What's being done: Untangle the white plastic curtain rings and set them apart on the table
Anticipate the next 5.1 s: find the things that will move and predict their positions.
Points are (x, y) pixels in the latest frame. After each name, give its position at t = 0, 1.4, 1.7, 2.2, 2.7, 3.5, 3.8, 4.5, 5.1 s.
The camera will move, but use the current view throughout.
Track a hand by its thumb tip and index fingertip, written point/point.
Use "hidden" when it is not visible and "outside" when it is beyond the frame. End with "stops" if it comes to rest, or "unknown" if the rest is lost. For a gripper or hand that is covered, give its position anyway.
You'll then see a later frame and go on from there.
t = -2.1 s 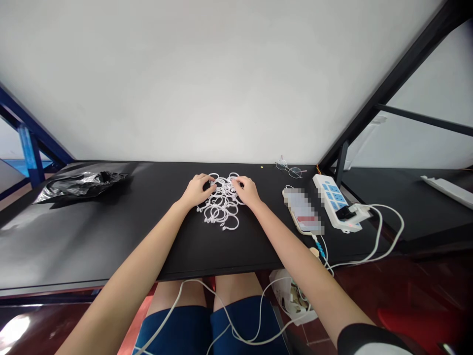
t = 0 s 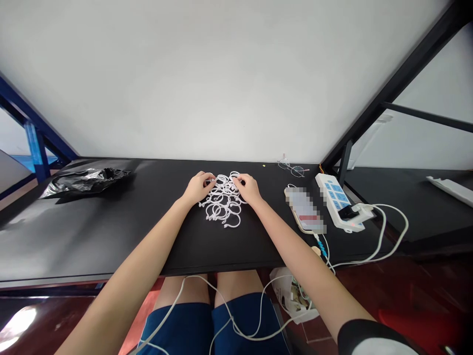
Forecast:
left hand: (216, 181)/(216, 180) (215, 182)/(210, 183) (215, 182)/(210, 182) (215, 182)/(209, 184) (229, 186)/(228, 185) (222, 187)/(220, 188) (236, 196)/(233, 189) (247, 214)/(242, 208) (242, 197)/(244, 197)
right hand: (234, 178)/(234, 184) (233, 179)/(239, 184) (234, 179)/(237, 184) (235, 176)/(236, 183) (219, 196)/(218, 188) (231, 181)/(229, 185) (239, 175)/(237, 175) (240, 175)/(237, 176) (250, 166)/(248, 184)

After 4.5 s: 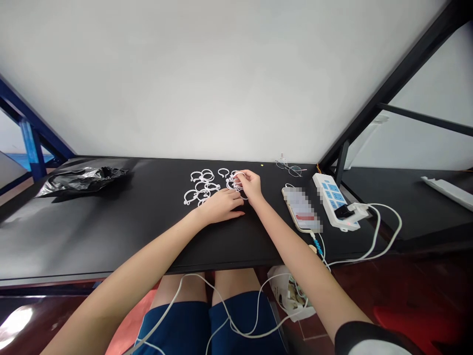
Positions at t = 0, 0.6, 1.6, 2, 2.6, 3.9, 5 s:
left hand: (245, 213)/(240, 207) (239, 196)/(242, 196) (228, 191)/(232, 171) (227, 183)/(231, 174) (235, 188)/(240, 182) (227, 180)/(231, 168) (227, 186)/(229, 186)
right hand: (238, 174)/(235, 175) (248, 165)/(246, 183) (217, 186)/(228, 201) (224, 181)/(231, 199) (226, 180)/(233, 194) (226, 177)/(226, 175) (225, 182)/(223, 184)

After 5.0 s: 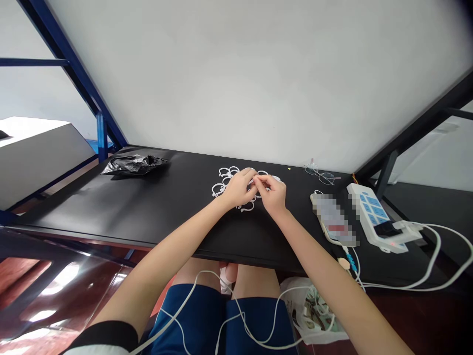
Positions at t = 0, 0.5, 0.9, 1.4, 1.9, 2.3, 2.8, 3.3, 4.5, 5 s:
left hand: (256, 183)/(258, 183) (252, 182)/(248, 186) (250, 181)/(247, 185) (249, 181)/(246, 186) (249, 181)/(246, 187) (248, 182)/(245, 187) (248, 182)/(246, 187) (248, 182)/(246, 187) (254, 178)/(255, 172) (260, 181)/(260, 180)
right hand: (256, 179)/(253, 181) (251, 183)/(250, 183) (250, 183)/(248, 183) (250, 183)/(248, 183) (249, 182)/(251, 185) (249, 183)/(248, 185) (248, 183)/(248, 183) (248, 182)/(248, 184) (258, 175)/(258, 176) (267, 170)/(265, 171)

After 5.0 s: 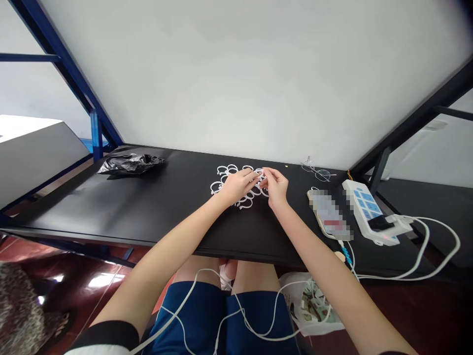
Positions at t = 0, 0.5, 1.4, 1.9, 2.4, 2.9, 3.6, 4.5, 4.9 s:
left hand: (258, 179)/(258, 178) (238, 164)/(237, 167) (199, 171)/(194, 171) (199, 172)/(196, 173) (200, 171)/(197, 171) (204, 166)/(202, 168) stops
right hand: (265, 168)/(263, 170) (263, 171)/(261, 171) (267, 175)/(267, 172) (268, 178)/(266, 175) (274, 180)/(269, 176) stops

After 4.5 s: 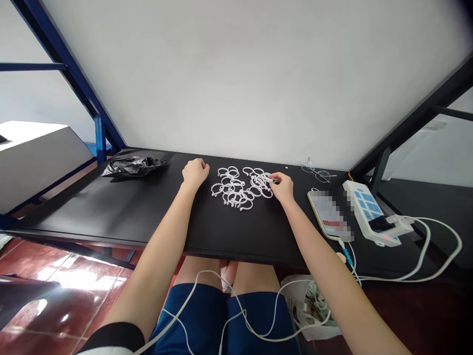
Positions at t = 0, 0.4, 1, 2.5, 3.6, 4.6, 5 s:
white plastic curtain ring: hidden hidden hidden (272, 173) hidden (283, 188) (283, 188)
left hand: (207, 167)/(205, 170) (207, 167)/(206, 170) (208, 167)/(206, 171) (210, 166)/(208, 171) (252, 182)/(249, 183) (243, 181)/(242, 183) (244, 180)/(239, 187)
right hand: (273, 183)/(268, 178) (273, 184)/(268, 178) (271, 183)/(268, 178) (276, 178)/(274, 172) (259, 178)/(262, 175) (251, 185)/(253, 180) (250, 185)/(252, 180)

